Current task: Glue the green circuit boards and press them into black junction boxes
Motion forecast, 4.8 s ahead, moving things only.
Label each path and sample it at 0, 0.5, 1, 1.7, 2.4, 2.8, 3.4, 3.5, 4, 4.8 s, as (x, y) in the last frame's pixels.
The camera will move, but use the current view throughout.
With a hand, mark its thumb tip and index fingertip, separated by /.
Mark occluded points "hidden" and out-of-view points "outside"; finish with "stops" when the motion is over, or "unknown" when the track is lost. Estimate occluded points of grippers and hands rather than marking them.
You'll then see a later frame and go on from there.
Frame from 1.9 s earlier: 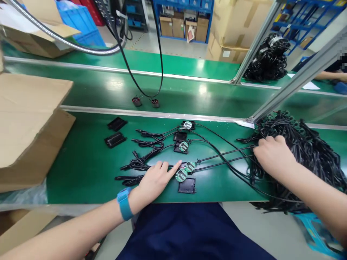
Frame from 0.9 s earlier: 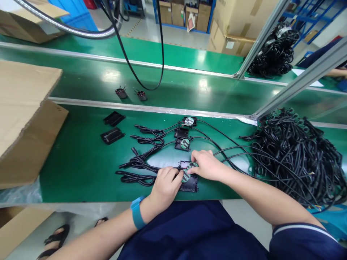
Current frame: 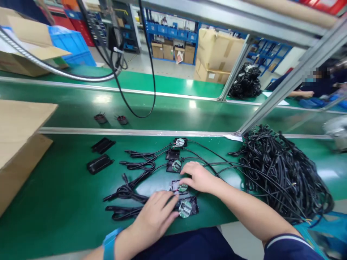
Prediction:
white glue tube: (233, 137) (225, 134) (216, 134) (199, 120) (184, 130) (180, 132) (185, 132) (183, 132) (182, 135) (178, 134)
left hand: (174, 207)/(177, 195) (177, 139)/(179, 135) (182, 136)/(178, 138) (172, 142)/(175, 138) stops
right hand: (181, 177)/(183, 171) (230, 138)/(228, 137) (214, 128)/(214, 125) (198, 119)/(199, 124) (179, 132)/(180, 135) (178, 133)/(177, 136) (181, 133)/(181, 135) (179, 134)/(179, 136) (180, 135)/(180, 139) (176, 134)/(176, 137)

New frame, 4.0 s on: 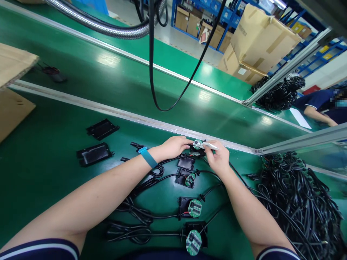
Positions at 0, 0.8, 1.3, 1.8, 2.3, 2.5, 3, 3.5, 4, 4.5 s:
white glue tube: (209, 146) (205, 144) (252, 161) (255, 169) (223, 164) (224, 164) (221, 163) (230, 166) (221, 167) (230, 206)
left hand: (190, 146)/(195, 143) (190, 146)/(195, 143) (190, 157)/(190, 158) (187, 158)/(191, 157) (188, 158)/(193, 157) (188, 158)/(193, 157) (188, 158)/(193, 158) (188, 158)/(193, 157) (189, 159)/(193, 157) (186, 186)/(191, 175)
right hand: (206, 146)/(204, 149) (202, 143)/(200, 146) (231, 152)/(228, 154) (226, 156)/(223, 156) (206, 156)/(205, 159) (209, 157)/(208, 161) (205, 157)/(205, 164) (212, 158)/(211, 165) (206, 158)/(205, 163) (209, 187)/(206, 187)

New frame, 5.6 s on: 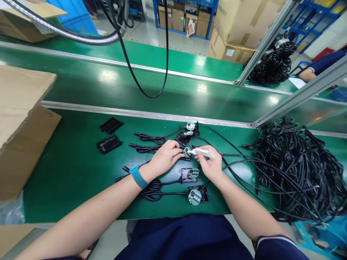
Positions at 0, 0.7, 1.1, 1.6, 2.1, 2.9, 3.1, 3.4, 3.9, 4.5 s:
white glue tube: (204, 152) (208, 151) (200, 149) (204, 151) (213, 153) (216, 155) (225, 154) (223, 159) (210, 167) (213, 169)
left hand: (184, 155)/(184, 153) (184, 153)/(183, 153) (183, 153)/(183, 153) (183, 152)/(183, 152) (184, 153)/(183, 152) (183, 153)/(182, 150) (185, 169)/(182, 168) (188, 175)/(188, 180) stops
right hand: (198, 152)/(196, 154) (200, 151)/(199, 150) (193, 149)/(192, 152) (197, 151)/(196, 152) (205, 152)/(204, 153) (205, 154)/(205, 155) (213, 153)/(212, 156) (211, 160)/(212, 163) (202, 168)/(200, 171) (206, 169)/(205, 173)

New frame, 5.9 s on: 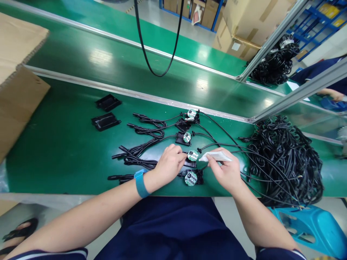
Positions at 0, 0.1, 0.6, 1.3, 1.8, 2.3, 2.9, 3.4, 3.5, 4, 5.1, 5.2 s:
white glue tube: (216, 156) (223, 157) (208, 175) (214, 180) (200, 179) (206, 183) (243, 148) (238, 121) stops
green circuit board with black cables: (191, 178) (191, 178) (191, 178) (192, 178) (190, 178) (191, 179) (190, 179) (192, 178) (192, 178) (198, 170) (197, 175) (197, 175)
left hand: (186, 156)/(187, 161) (186, 157)/(187, 159) (178, 180)/(184, 175) (177, 179)/(185, 174) (177, 179)/(184, 174) (178, 178)/(183, 173) (177, 178)/(183, 174) (178, 178)/(185, 170) (180, 181)/(187, 172) (185, 180)/(189, 172) (191, 177)/(188, 174) (190, 177)/(188, 172)
right hand: (209, 156)/(208, 160) (213, 159)/(211, 164) (200, 176)/(197, 180) (205, 181)/(204, 187) (193, 180)/(189, 184) (199, 183)/(196, 187) (234, 146)/(235, 149) (237, 127)/(240, 127) (228, 144)/(227, 143) (208, 175)/(204, 172) (202, 184)/(205, 181) (202, 183)/(205, 183)

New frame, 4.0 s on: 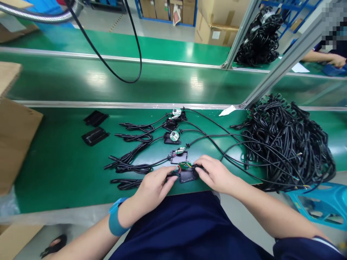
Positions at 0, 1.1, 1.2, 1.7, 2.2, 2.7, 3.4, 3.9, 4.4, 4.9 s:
green circuit board with black cables: (185, 166) (189, 171) stops
left hand: (174, 178)/(177, 170) (184, 175)/(181, 172) (184, 175)/(181, 170) (185, 175)/(183, 170) (186, 174)/(183, 167) (184, 173)/(181, 169) (185, 175)/(183, 168) (185, 172)/(184, 167) (186, 170)/(186, 167) (185, 170)/(186, 165)
right hand: (197, 169)/(193, 167) (195, 179)/(198, 176) (195, 179)/(198, 178) (199, 172)/(194, 173) (200, 174)/(196, 174) (197, 176)/(198, 179) (198, 177)/(197, 180) (197, 178)/(196, 180) (200, 170)/(195, 170) (200, 175)/(196, 174)

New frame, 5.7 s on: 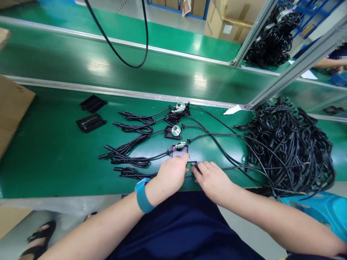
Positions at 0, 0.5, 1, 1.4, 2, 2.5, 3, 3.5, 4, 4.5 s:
left hand: (185, 167)/(186, 161) (184, 170)/(180, 165) (182, 168)/(178, 172) (180, 169)/(176, 176) (183, 170)/(175, 173) (175, 162)/(171, 160) (170, 145)/(171, 145) (176, 143)/(175, 148) (178, 144)/(176, 143) (180, 150)/(178, 144)
right hand: (197, 177)/(193, 169) (189, 183)/(190, 167) (190, 181)/(190, 167) (189, 184)/(190, 167) (183, 197)/(181, 168) (190, 163)/(186, 151) (193, 146)/(189, 143) (187, 159)/(184, 158) (184, 159)/(182, 161) (187, 156)/(184, 158)

